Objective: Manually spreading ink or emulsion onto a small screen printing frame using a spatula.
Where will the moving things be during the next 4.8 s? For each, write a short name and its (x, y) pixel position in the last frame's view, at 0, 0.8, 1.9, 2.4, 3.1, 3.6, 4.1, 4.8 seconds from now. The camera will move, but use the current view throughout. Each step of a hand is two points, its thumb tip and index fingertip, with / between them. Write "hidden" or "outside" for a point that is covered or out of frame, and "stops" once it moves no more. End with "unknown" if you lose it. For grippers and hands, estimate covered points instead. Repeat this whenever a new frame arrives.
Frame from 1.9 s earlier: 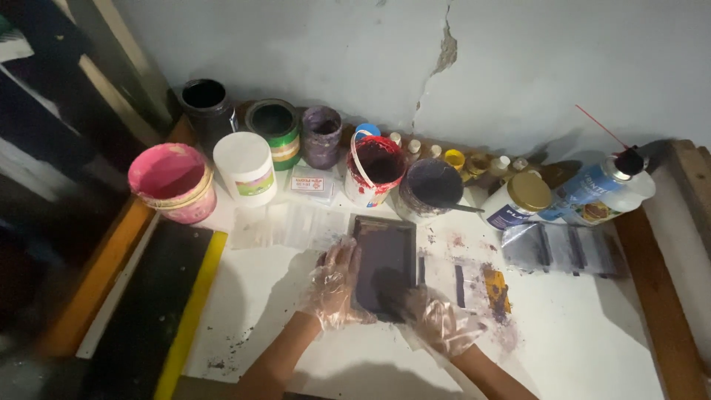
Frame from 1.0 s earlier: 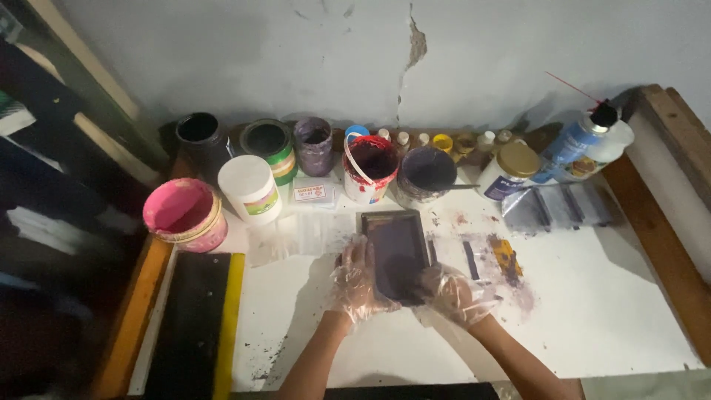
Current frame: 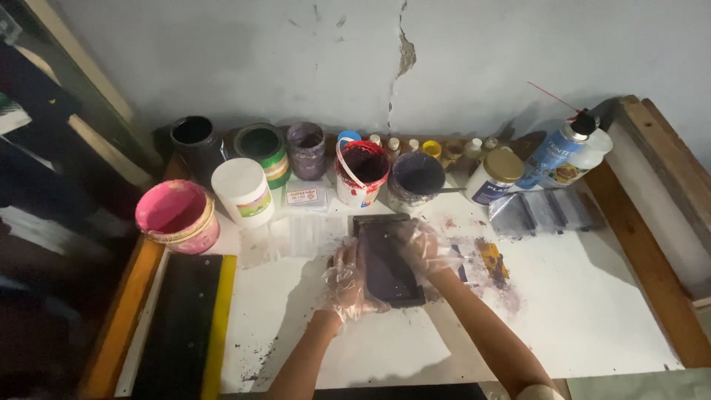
left hand: (386, 307)/(361, 244) (389, 307)/(361, 245) (389, 309)/(362, 244) (393, 307)/(364, 245) (383, 288)/(366, 242) (388, 304)/(362, 242) (388, 308)/(364, 244) (381, 293)/(364, 244)
right hand: (421, 262)/(400, 231) (450, 302)/(428, 267) (403, 241)/(407, 250) (445, 263)/(424, 253) (412, 255)/(414, 243) (404, 242)/(403, 236) (389, 258)/(395, 248) (398, 310)/(384, 288)

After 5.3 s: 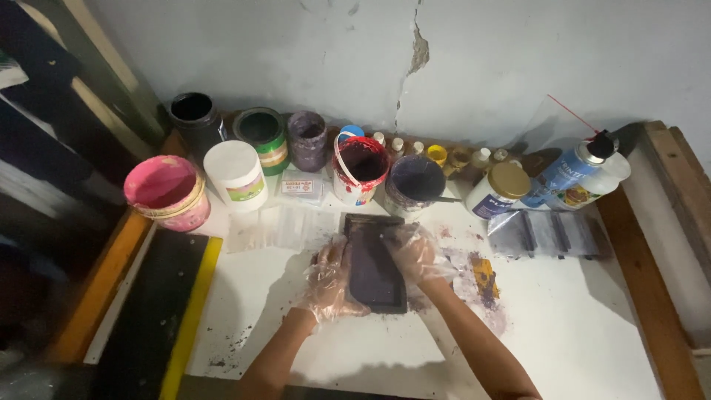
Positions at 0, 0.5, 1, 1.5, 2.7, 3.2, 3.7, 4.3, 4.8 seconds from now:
right hand: (388, 270)/(371, 236) (381, 309)/(370, 292) (419, 232)/(413, 225) (447, 274)/(439, 269) (366, 257)/(377, 253) (425, 302)/(397, 286) (397, 231)/(390, 230) (413, 303)/(401, 286) (383, 243)/(376, 242)

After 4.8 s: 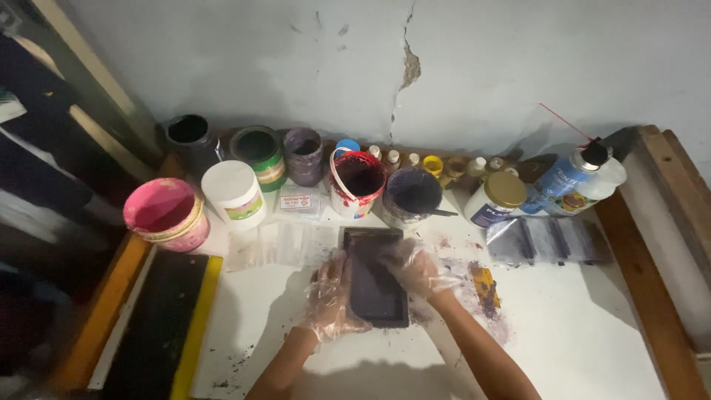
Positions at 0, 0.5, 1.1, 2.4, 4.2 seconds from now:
right hand: (382, 257)/(375, 256) (397, 222)/(395, 228) (409, 271)/(403, 266) (419, 307)/(409, 293) (406, 228)/(398, 234)

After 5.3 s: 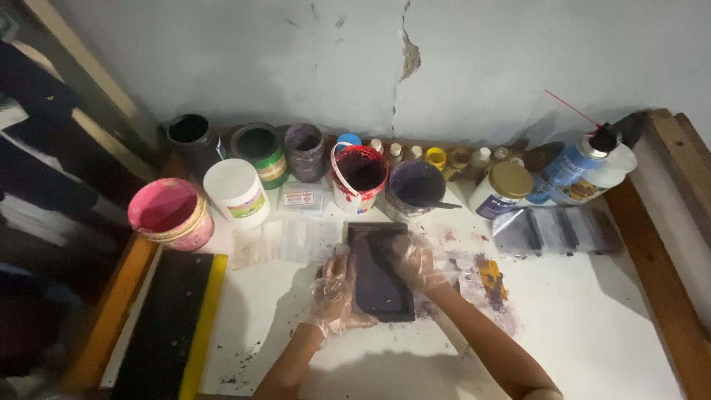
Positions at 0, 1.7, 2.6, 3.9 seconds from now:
left hand: (376, 321)/(352, 254) (373, 324)/(350, 255) (375, 324)/(350, 255) (357, 283)/(332, 281)
right hand: (405, 245)/(403, 244) (394, 238)/(402, 241) (409, 252)/(414, 254) (490, 282)/(490, 267)

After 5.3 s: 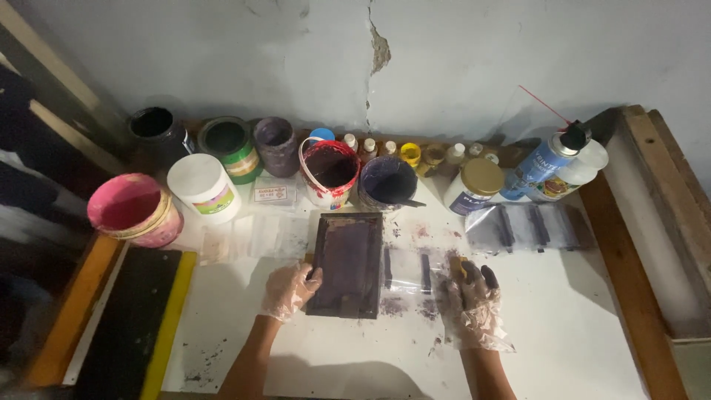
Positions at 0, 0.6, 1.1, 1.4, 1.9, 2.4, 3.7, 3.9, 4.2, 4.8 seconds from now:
small dark screen printing frame: (345, 266) (337, 272) (270, 310) (222, 332) (135, 358) (136, 356) (196, 291) stops
left hand: (321, 273)/(309, 277) (309, 273)/(299, 277) (248, 315)/(234, 318) (200, 339)/(186, 349) (112, 362)/(100, 383) (109, 357)/(80, 376) (324, 253)/(328, 243) (322, 253)/(326, 242) (321, 253)/(326, 240) (323, 258)/(324, 248)
right hand: (434, 269)/(444, 270) (461, 288)/(456, 282) (457, 292)/(467, 289) (290, 348)/(283, 332) (200, 399)/(190, 360) outside/(195, 384) (463, 254)/(460, 259) (457, 257)/(460, 255) (459, 257)/(458, 255) (439, 262)/(445, 259)

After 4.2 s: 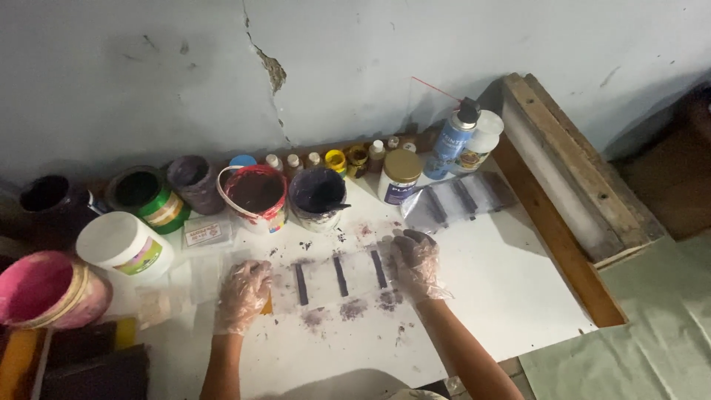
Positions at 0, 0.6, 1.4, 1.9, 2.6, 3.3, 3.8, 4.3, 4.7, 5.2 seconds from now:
clear plastic sheet with three dark stripes: (340, 277) (338, 278) (338, 276) (397, 246) (462, 198) (464, 196) (455, 197) (456, 198) (461, 204) (461, 214)
left hand: (266, 277)/(268, 263) (268, 282)/(267, 271) (274, 280)/(274, 275) (328, 253)/(324, 249) (410, 212)/(405, 203) (418, 202)/(414, 195) (414, 199)/(402, 195) (424, 224)/(411, 211) (414, 227)/(401, 231) (317, 278)/(316, 278)
right hand: (392, 244)/(392, 242) (378, 254)/(384, 249) (382, 253)/(396, 234) (454, 227)/(457, 226) (513, 165)/(524, 167) (506, 155)/(521, 153) (525, 160)/(517, 170) (539, 180)/(560, 182) (518, 187)/(531, 185) (421, 235)/(424, 231)

